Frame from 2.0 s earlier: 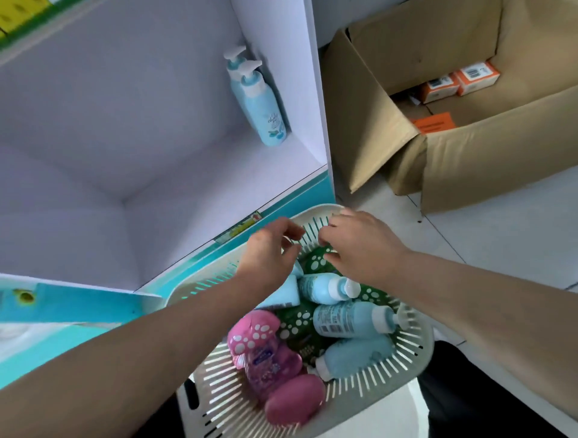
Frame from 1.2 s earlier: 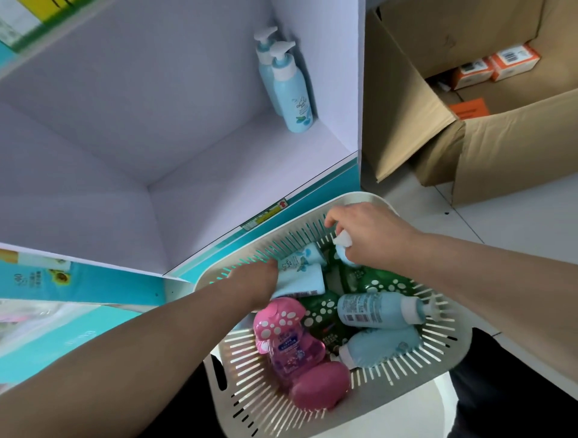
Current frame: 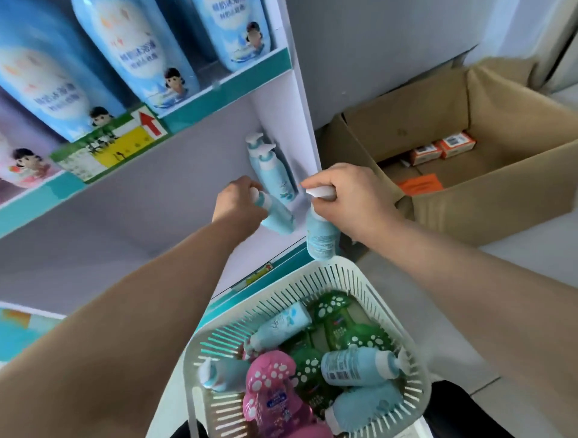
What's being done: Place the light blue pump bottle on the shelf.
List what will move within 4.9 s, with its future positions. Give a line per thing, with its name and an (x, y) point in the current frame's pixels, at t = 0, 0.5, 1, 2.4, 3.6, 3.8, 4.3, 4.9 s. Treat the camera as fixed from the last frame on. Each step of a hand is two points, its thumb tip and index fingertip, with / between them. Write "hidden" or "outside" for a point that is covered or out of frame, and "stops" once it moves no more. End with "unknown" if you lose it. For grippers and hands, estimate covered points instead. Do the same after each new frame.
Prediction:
light blue pump bottle: (274, 212) (285, 208) (287, 206) hidden hidden (281, 182) stops
light blue pump bottle: (322, 229) (340, 236) (340, 239) (291, 201) (292, 195) (298, 201) (297, 197) (302, 198)
left hand: (261, 209)/(260, 188) (289, 196)/(269, 166) (285, 191)/(270, 178) (308, 227)/(285, 194) (302, 207)/(281, 185) (306, 214)/(289, 190) (306, 208)/(284, 182) (310, 209)/(289, 187)
right hand: (317, 196)/(302, 181) (336, 213)/(319, 200) (338, 223)/(320, 208) (280, 176)/(274, 153) (331, 223)/(320, 208) (334, 233)/(316, 208) (323, 233)/(311, 203) (324, 234)/(311, 205)

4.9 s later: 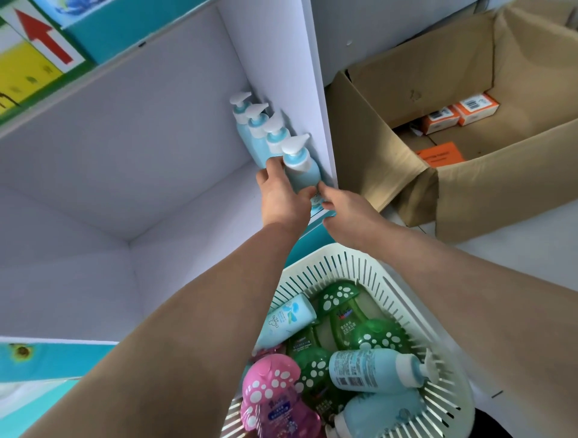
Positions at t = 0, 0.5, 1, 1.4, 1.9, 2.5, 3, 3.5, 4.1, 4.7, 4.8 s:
light blue pump bottle: (374, 371) (374, 371) (374, 371) (388, 369) (254, 239) (238, 204) (222, 190) (216, 170) (210, 163) (205, 164) (197, 165)
left hand: (313, 186)/(287, 160) (312, 204)/(280, 175) (379, 375)/(373, 337) (384, 388)/(380, 342) (269, 254)/(246, 226) (252, 214)/(234, 193) (240, 202)/(212, 183) (230, 184)/(199, 159) (229, 177)/(205, 167) (225, 183)/(202, 170) (230, 186)/(211, 173)
right hand: (331, 217)/(314, 181) (346, 219)/(321, 202) (364, 262)/(341, 259) (366, 257)/(342, 251) (326, 228)/(304, 220) (293, 247)/(289, 223) (290, 233)/(283, 212) (276, 225)/(261, 201) (278, 219)/(264, 201) (281, 230)/(265, 209) (281, 232)/(264, 212)

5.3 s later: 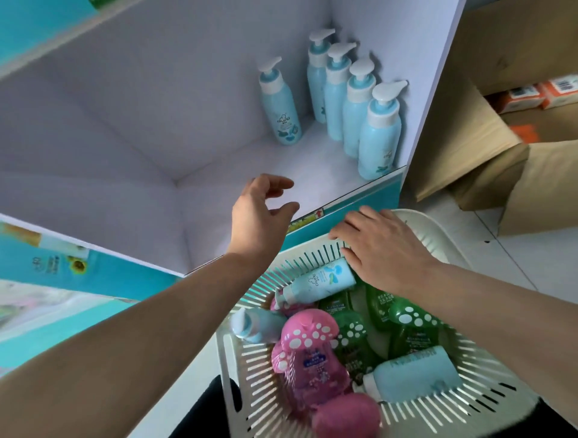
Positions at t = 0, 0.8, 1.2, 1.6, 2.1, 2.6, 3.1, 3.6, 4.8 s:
light blue pump bottle: (260, 325) (260, 332) (270, 287) (323, 218) (304, 155) (299, 138) (294, 119) (294, 110) (294, 110)
light blue pump bottle: (318, 284) (318, 284) (318, 284) (318, 284) (318, 284) (318, 284) (318, 284) (318, 284) (372, 271)
left hand: (295, 202)/(291, 184) (246, 318)/(250, 299) (263, 252)/(272, 233) (328, 206)/(308, 178) (311, 143)/(294, 127) (313, 152)/(280, 124) (304, 132)/(275, 109) (307, 164)/(269, 132) (318, 217)/(327, 210)
right hand: (344, 251)/(338, 236) (295, 283)/(278, 268) (285, 311)/(281, 252) (312, 244)/(327, 197) (351, 191)/(352, 173) (351, 204)/(354, 191) (352, 204)/(359, 197) (355, 231)/(349, 223) (392, 301)/(383, 259)

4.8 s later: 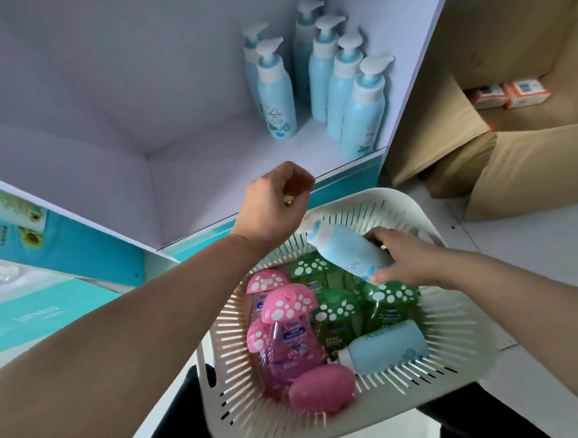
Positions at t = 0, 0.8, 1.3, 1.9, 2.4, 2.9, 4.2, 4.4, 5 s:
light blue pump bottle: (350, 250) (298, 138) (291, 127) (290, 111) (288, 101) stops
light blue pump bottle: (384, 349) (384, 349) (384, 349) (384, 349) (384, 349) (396, 344) (387, 350) (390, 350) (318, 189)
left hand: (301, 191)/(311, 183) (313, 118)/(283, 99) (315, 131)/(280, 105) (309, 127)/(276, 99) (349, 176)/(330, 158) (383, 363)/(374, 333) (385, 369)/(367, 338) (383, 366)/(368, 344) (333, 210)/(311, 192)
right hand: (369, 277)/(361, 237) (364, 204)/(361, 171) (359, 209)/(353, 186) (355, 204)/(348, 177) (379, 239)/(362, 218) (417, 253)/(390, 233) (401, 244)/(370, 231) (411, 241)/(376, 229) (345, 245)/(341, 182)

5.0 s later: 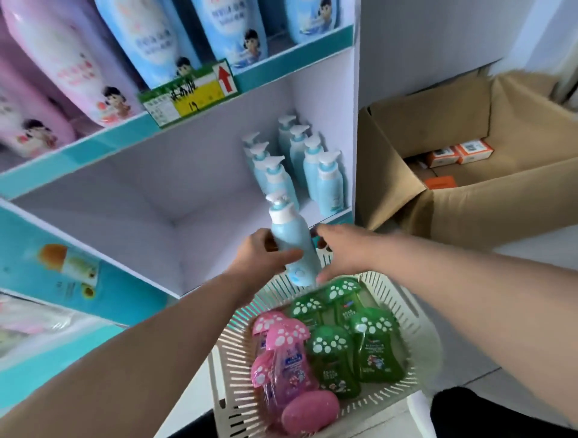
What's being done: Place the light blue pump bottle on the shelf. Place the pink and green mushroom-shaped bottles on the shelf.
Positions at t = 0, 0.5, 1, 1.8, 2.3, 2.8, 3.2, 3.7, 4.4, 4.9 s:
light blue pump bottle: (294, 242) (291, 193) (292, 202) stops
pink mushroom-shaped bottle: (290, 359) (290, 359) (290, 359) (290, 359) (290, 359) (290, 359) (290, 359) (290, 359) (286, 353) (259, 327)
pink mushroom-shaped bottle: (310, 412) (310, 412) (310, 412) (310, 412) (310, 412) (310, 412) (310, 412) (310, 412) (310, 412) (305, 378)
left hand: (304, 256)/(290, 245) (300, 203)/(283, 188) (294, 212)/(279, 189) (301, 211)/(287, 185) (299, 204)/(282, 183) (297, 210)/(281, 191) (297, 215)/(271, 189) (295, 305)/(293, 298) (293, 331)/(281, 314) (272, 314)/(264, 284)
right hand: (316, 281)/(313, 236) (295, 227)/(312, 200) (322, 226)/(308, 195) (290, 213)/(302, 189) (303, 201)/(299, 184) (302, 212)/(298, 192) (311, 223)/(303, 193) (335, 306)/(318, 296) (311, 371)/(310, 365) (296, 383)/(294, 342)

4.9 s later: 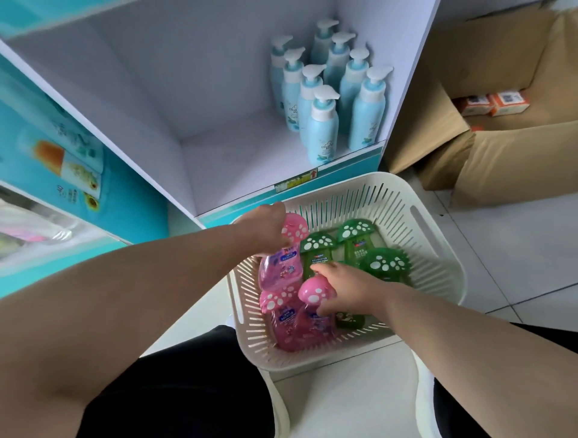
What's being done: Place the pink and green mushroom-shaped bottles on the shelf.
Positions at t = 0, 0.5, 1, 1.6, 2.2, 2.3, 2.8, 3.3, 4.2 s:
pink mushroom-shaped bottle: (284, 251) (274, 225) (246, 133) (242, 115) (244, 99) (242, 95) (236, 81) stops
pink mushroom-shaped bottle: (317, 304) (318, 285) (295, 182) (272, 157) (263, 152) (263, 152) (270, 150) (257, 124) (252, 111)
left hand: (295, 241)/(286, 212) (276, 214)/(268, 179) (234, 129)/(221, 95) (236, 111)/(226, 82) (233, 96)/(224, 66) (229, 92)/(220, 68) (267, 147)/(259, 113) (249, 118)/(243, 88) (235, 112)/(234, 80)
right hand: (314, 306)/(311, 271) (324, 288)/(304, 257) (310, 178)/(282, 143) (280, 148)/(267, 112) (271, 142)/(256, 109) (270, 138)/(255, 104) (299, 150)/(287, 116) (308, 173)/(295, 154) (297, 179)/(284, 164)

